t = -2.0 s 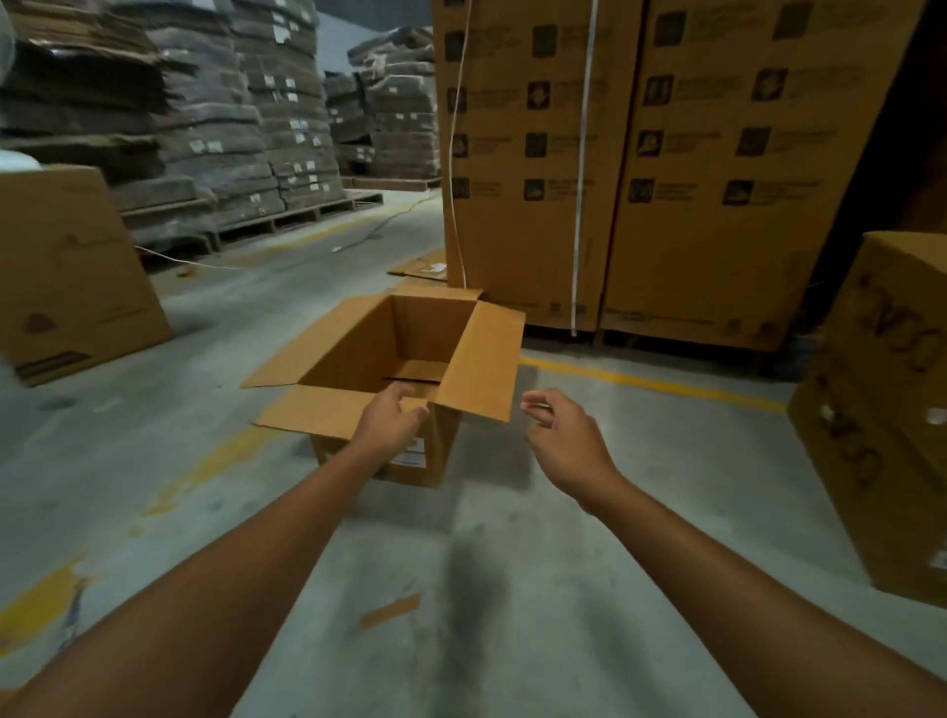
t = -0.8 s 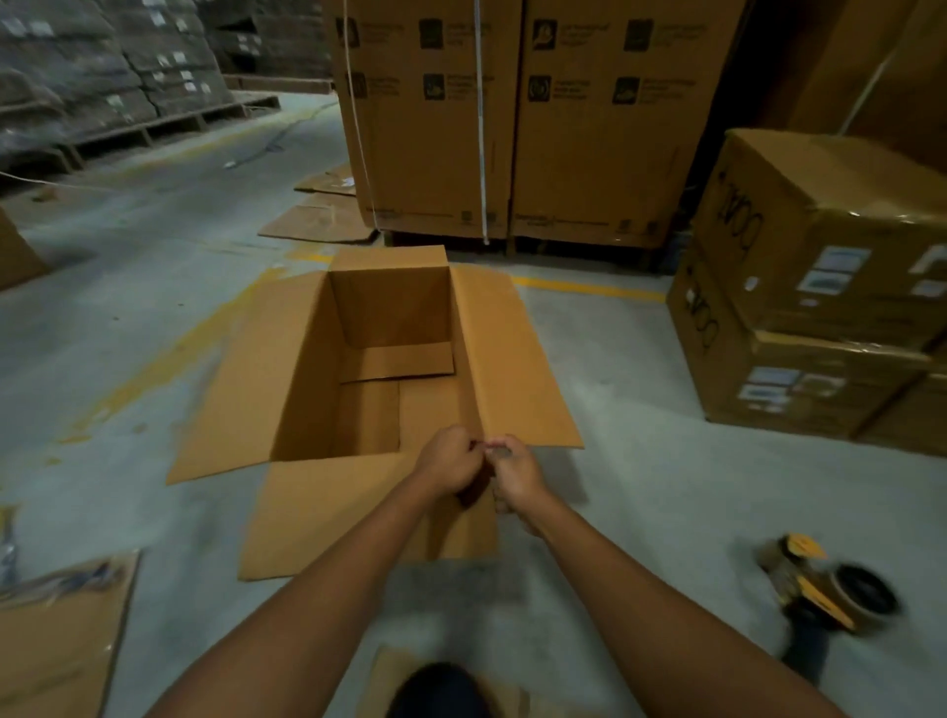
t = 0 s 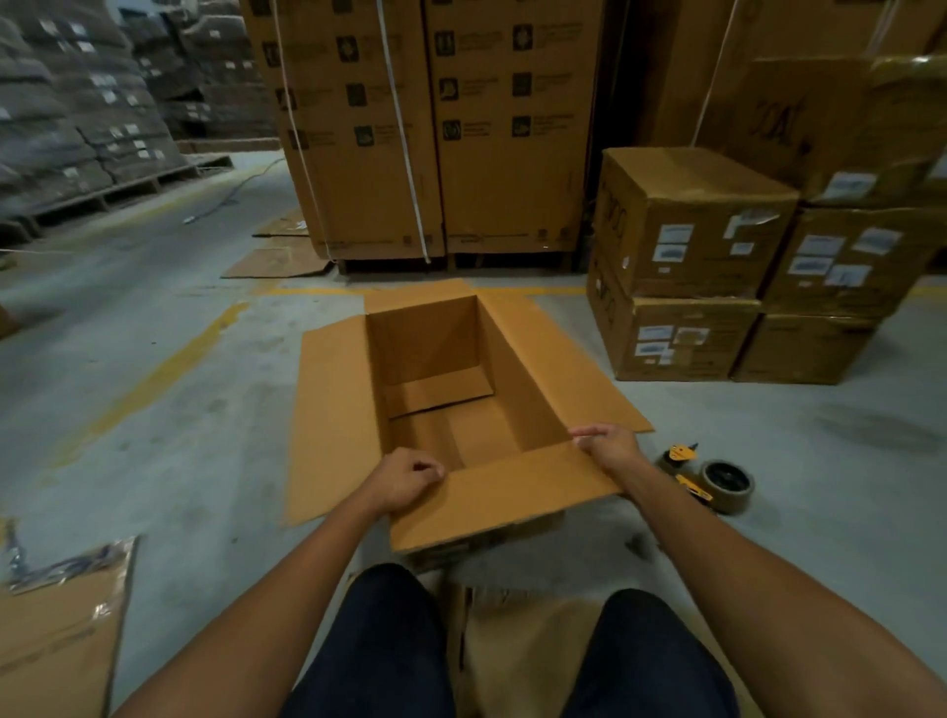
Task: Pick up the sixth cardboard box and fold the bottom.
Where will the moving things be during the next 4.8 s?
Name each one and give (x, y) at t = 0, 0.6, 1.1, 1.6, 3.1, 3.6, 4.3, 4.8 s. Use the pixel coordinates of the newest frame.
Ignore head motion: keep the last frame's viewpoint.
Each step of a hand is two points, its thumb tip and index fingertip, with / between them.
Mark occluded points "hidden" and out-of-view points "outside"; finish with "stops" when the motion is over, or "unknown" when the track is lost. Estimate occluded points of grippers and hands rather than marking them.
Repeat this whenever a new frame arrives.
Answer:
brown cardboard box with boAt logo: (451, 415) (484, 421) (474, 420) (468, 413) (451, 367) (475, 412) (480, 409) (498, 407)
left hand: (438, 470)/(447, 479) (411, 402)/(447, 409) (448, 454)/(438, 448) (449, 425)/(438, 416) (406, 308)/(414, 310) (402, 366)/(392, 348) (392, 347)/(403, 343) (516, 417)/(502, 395)
right hand: (577, 444)/(570, 436) (605, 410)/(609, 406) (528, 446)/(526, 436) (496, 416)/(494, 405) (461, 319)/(455, 311) (405, 371)/(399, 359) (418, 430)/(414, 416) (536, 430)/(528, 426)

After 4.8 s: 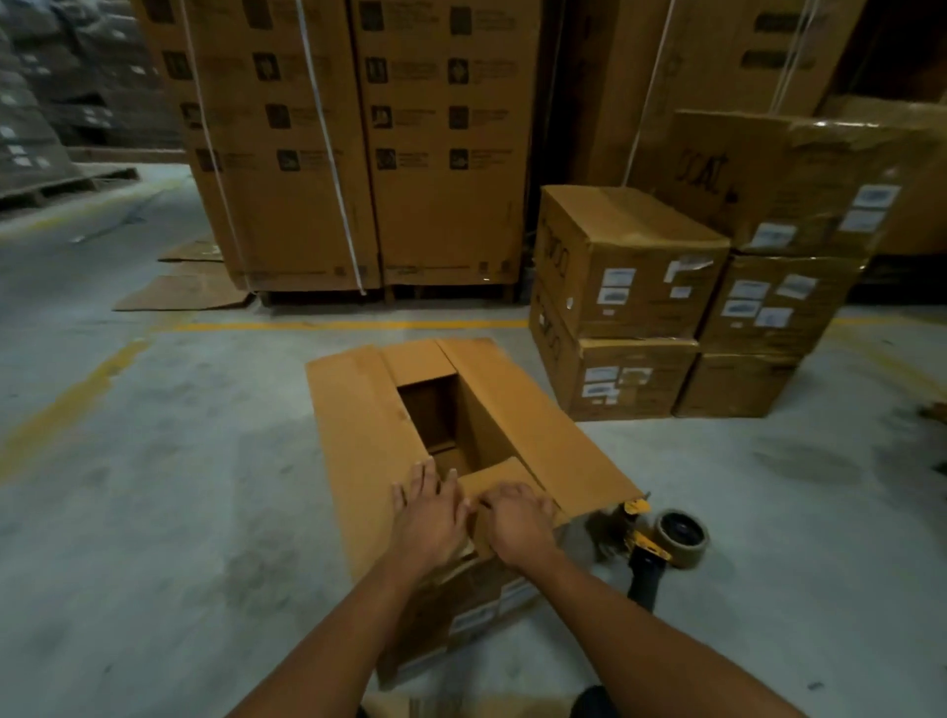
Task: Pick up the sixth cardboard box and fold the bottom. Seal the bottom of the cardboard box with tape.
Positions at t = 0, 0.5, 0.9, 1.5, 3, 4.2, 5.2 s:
brown cardboard box with boAt logo: (444, 481) (435, 478) (425, 481) (432, 466) (433, 435) (452, 446) (474, 469)
yellow and black tape dispenser: (654, 543) (654, 543) (654, 543) (654, 543) (654, 543) (570, 379) (490, 367)
left hand: (465, 494)/(448, 465) (474, 490)/(459, 477) (454, 489)/(448, 483) (461, 560)/(459, 520) (571, 468)/(547, 435) (501, 428)/(491, 412) (383, 362)/(367, 360)
right hand: (488, 509)/(479, 500) (562, 489)/(615, 493) (552, 482)/(543, 469) (474, 596)/(475, 526) (606, 513)/(612, 509) (543, 422)/(551, 414) (466, 402)/(472, 401)

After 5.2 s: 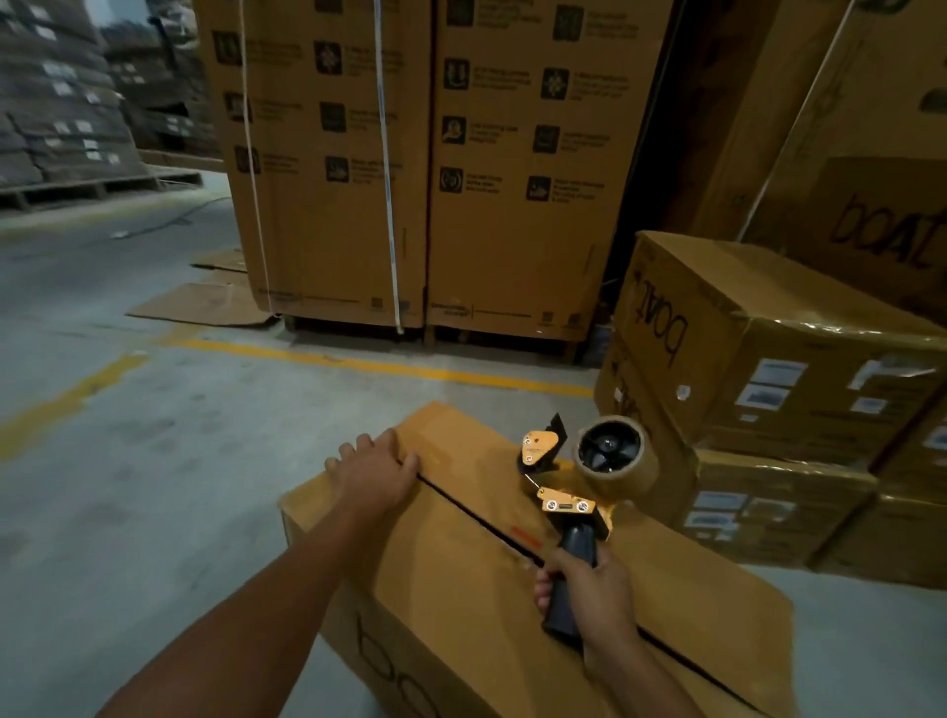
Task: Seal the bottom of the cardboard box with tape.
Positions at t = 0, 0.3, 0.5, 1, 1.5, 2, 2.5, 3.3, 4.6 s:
brown cardboard box with boAt logo: (511, 592) (515, 666) (523, 693) (528, 682) (528, 682) (528, 682) (528, 682) (519, 669) (522, 702)
yellow and black tape dispenser: (577, 491) (561, 563) (544, 612) (465, 675) (458, 655) (360, 534) (334, 569) (314, 579) (373, 592)
left hand: (413, 452)/(390, 441) (358, 570)/(317, 564) (321, 670)/(288, 650) outside outside (216, 600)/(235, 625) (205, 632)/(224, 652) (252, 641)/(251, 649) (274, 675)/(290, 608)
right hand: (540, 559)/(549, 555) (560, 658)/(566, 646) outside outside outside (401, 627)/(413, 623) (374, 634)/(372, 633) (360, 646)/(349, 625) (413, 675)/(419, 659)

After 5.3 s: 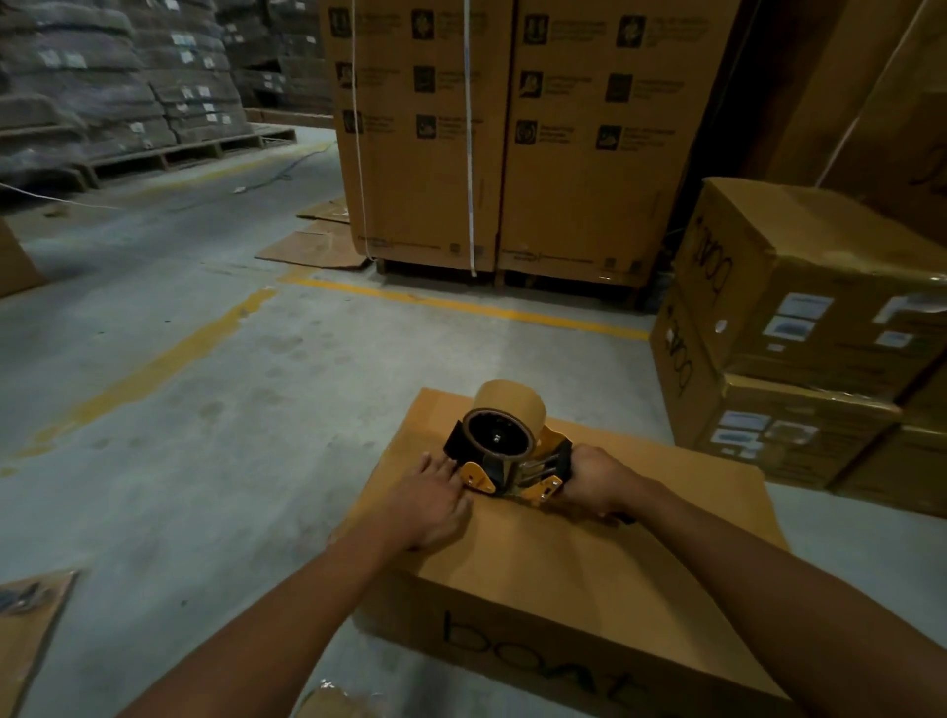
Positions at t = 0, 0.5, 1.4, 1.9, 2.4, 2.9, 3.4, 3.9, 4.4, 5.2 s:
brown cardboard box with boAt logo: (562, 555) (557, 562) (540, 547) (545, 547) (450, 513) (454, 516) (436, 504) (427, 504) (421, 495) (413, 496)
yellow and black tape dispenser: (512, 456) (591, 479) (661, 505) (654, 506) (512, 461) (519, 460) (579, 481) (634, 499) (640, 500) (724, 543)
left hand: (468, 491)/(458, 460) (476, 493)/(466, 449) (584, 573)/(555, 491) (584, 635)/(584, 515) (437, 557)/(448, 462) (481, 506)/(470, 461) (520, 518)/(504, 470) (533, 520)/(520, 469) (590, 541)/(581, 508) (651, 574)/(638, 516)
right hand: (542, 503)/(546, 491) (610, 524)/(617, 514) (685, 558)/(693, 542) (682, 558)/(689, 541) (538, 495)/(546, 497) (550, 498)/(558, 497) (620, 516)/(629, 522) (689, 545)/(694, 543) (698, 546)/(705, 541) (762, 598)/(764, 593)

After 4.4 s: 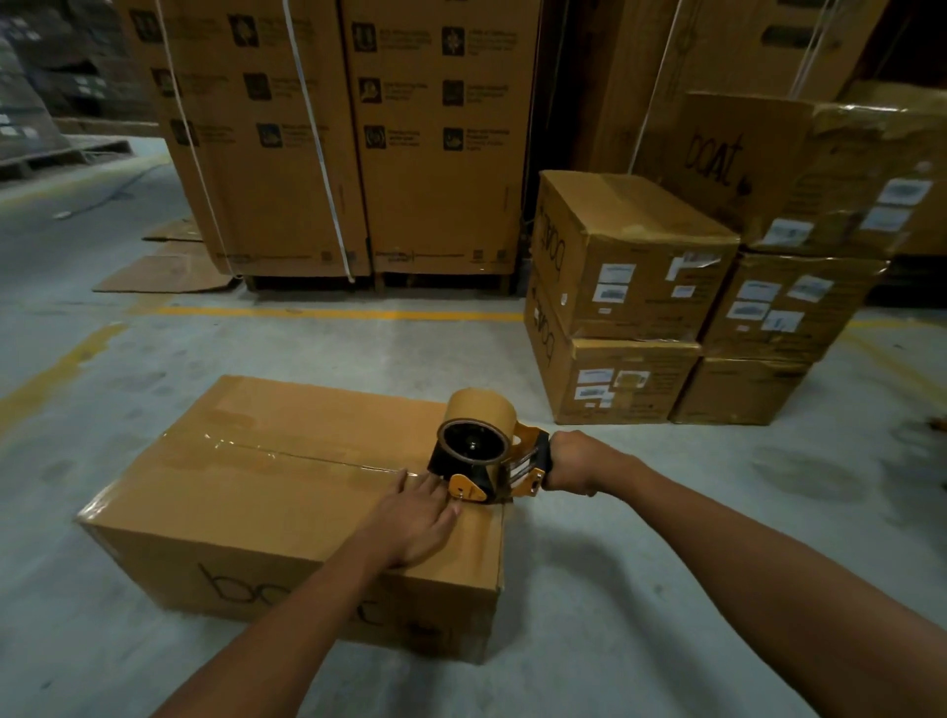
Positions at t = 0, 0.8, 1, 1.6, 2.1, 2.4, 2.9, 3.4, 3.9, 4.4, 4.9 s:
brown cardboard box with boAt logo: (318, 506) (324, 509) (325, 507) (342, 504) (333, 504) (335, 498) (343, 490) (325, 497) (316, 506) (320, 502) (332, 504)
yellow and black tape dispenser: (491, 456) (566, 476) (572, 485) (573, 484) (576, 506) (619, 543) (581, 539) (590, 544) (552, 549) stops
left hand: (459, 502)/(455, 477) (507, 516)/(499, 472) (506, 515)/(501, 471) (511, 506)/(502, 469) (509, 507)/(501, 471) (513, 507)/(519, 472) (525, 493)/(517, 503) (522, 486)/(511, 441) (394, 490)/(376, 455) (347, 496)/(348, 461) (197, 460)/(178, 440)
right hand: (547, 484)/(551, 478) (600, 513)/(602, 509) (598, 525)/(603, 524) (595, 523)/(600, 523) (615, 539)/(619, 533) (635, 591)/(639, 592) (558, 585)/(559, 580) (563, 536)/(569, 540) (430, 489)/(474, 461) (355, 502)/(404, 478) (267, 518)/(314, 469)

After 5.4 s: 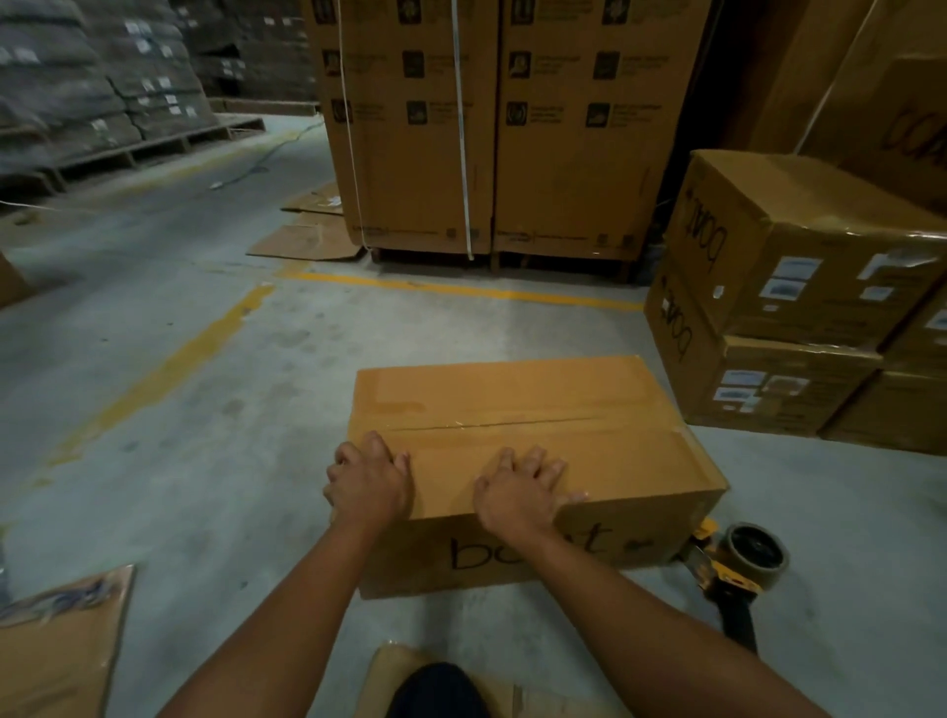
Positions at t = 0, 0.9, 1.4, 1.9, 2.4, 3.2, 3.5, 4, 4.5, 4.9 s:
brown cardboard box with boAt logo: (518, 466) (540, 446) (513, 424) (546, 439) (555, 417) (576, 422) (565, 458) stops
yellow and black tape dispenser: (732, 571) (732, 571) (732, 571) (732, 571) (724, 537) (781, 461) (741, 418) (675, 431) (645, 432) (599, 428)
left hand: (401, 452)/(366, 447) (437, 439)/(409, 430) (444, 424)/(395, 424) (478, 454)/(452, 454) (646, 483)/(623, 444) (640, 458)/(638, 462) (635, 386)/(626, 392) (544, 434)/(540, 429) (532, 461)/(542, 481) (476, 414)/(500, 435)
right hand: (481, 476)/(510, 448) (524, 513)/(542, 478) (553, 458)/(581, 435) (619, 481)/(635, 434) (676, 534)/(677, 548) (734, 512)/(740, 510) (712, 487)/(722, 492) (656, 469)/(652, 495) (638, 475)/(639, 491) (619, 500)/(618, 483)

